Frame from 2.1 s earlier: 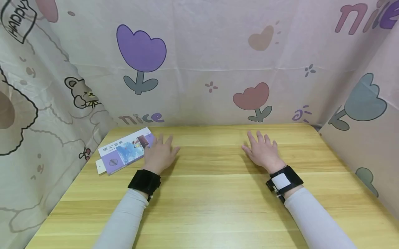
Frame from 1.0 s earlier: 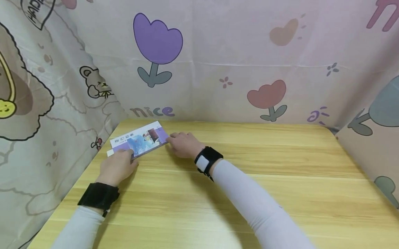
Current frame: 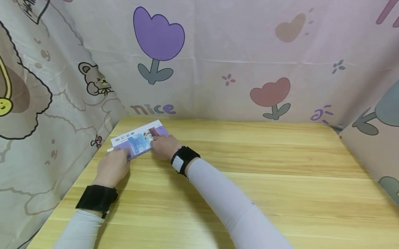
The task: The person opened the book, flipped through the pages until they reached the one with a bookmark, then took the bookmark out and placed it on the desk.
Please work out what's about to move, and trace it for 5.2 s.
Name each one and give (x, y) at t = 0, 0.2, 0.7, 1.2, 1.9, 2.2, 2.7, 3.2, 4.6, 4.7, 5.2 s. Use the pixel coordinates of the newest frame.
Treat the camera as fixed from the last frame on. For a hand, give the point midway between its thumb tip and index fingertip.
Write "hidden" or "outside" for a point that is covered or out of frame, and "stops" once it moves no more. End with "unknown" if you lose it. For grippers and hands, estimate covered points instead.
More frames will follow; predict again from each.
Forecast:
purple and white paperback book: (140, 140) (141, 141) (151, 141) (165, 145) (189, 155) (194, 157) (204, 159) (216, 160) (232, 164) stops
left hand: (121, 161) (121, 161) (130, 161) (143, 161) (162, 168) (168, 170) (178, 170) (188, 164) (215, 167) (214, 174) (211, 184)
right hand: (149, 149) (150, 150) (159, 153) (172, 154) (193, 165) (196, 162) (212, 159) (225, 161) (241, 178) (241, 177) (248, 178)

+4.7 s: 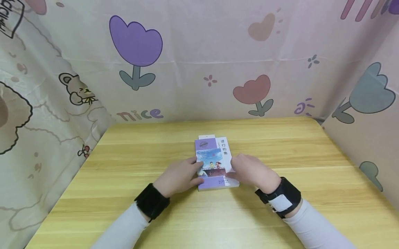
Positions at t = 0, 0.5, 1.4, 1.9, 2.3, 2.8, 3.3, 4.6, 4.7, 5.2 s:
left hand: (200, 174) (198, 183) (198, 183) (201, 182) (202, 181) (202, 181) (202, 181) (201, 174) (201, 172) (198, 162)
right hand: (226, 174) (233, 175) (235, 176) (239, 171) (237, 170) (235, 168) (235, 169) (234, 159) (233, 158) (220, 156)

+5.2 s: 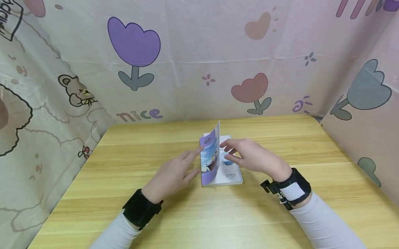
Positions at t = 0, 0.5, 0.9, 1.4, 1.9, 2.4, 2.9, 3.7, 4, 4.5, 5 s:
purple and white paperback book: (219, 159) (217, 159) (216, 158) (212, 154) (210, 155) (209, 156) (207, 157) stops
left hand: (198, 161) (195, 155) (192, 154) (184, 156) (183, 163) (191, 163) (189, 165) (192, 167) stops
right hand: (219, 154) (207, 159) (204, 164) (201, 174) (199, 179) (198, 181) (199, 180) (199, 182) (200, 180) (210, 169) (225, 162)

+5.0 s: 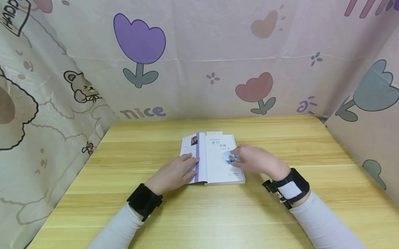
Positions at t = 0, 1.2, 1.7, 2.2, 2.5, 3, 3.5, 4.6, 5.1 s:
right hand: (228, 161) (237, 167) (232, 156) (232, 157) (232, 157) (232, 156) (230, 149) stops

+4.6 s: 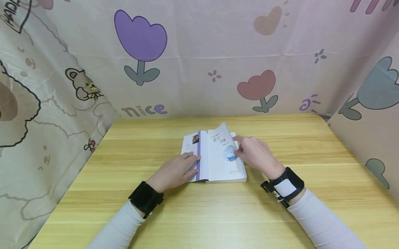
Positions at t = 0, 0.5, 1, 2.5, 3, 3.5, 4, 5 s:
left hand: (195, 166) (195, 166) (195, 166) (191, 166) (187, 170) (184, 171) (177, 165) (186, 166)
right hand: (231, 147) (230, 146) (230, 144) (222, 147) (211, 148) (203, 152) (196, 157) (192, 161)

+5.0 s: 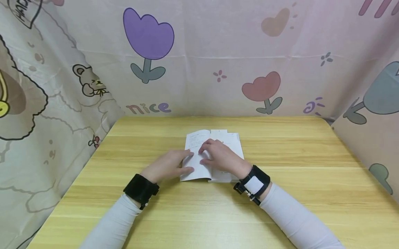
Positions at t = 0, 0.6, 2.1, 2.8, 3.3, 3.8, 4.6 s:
right hand: (196, 160) (206, 153) (236, 151) (239, 150) (240, 149) (239, 143) (231, 143)

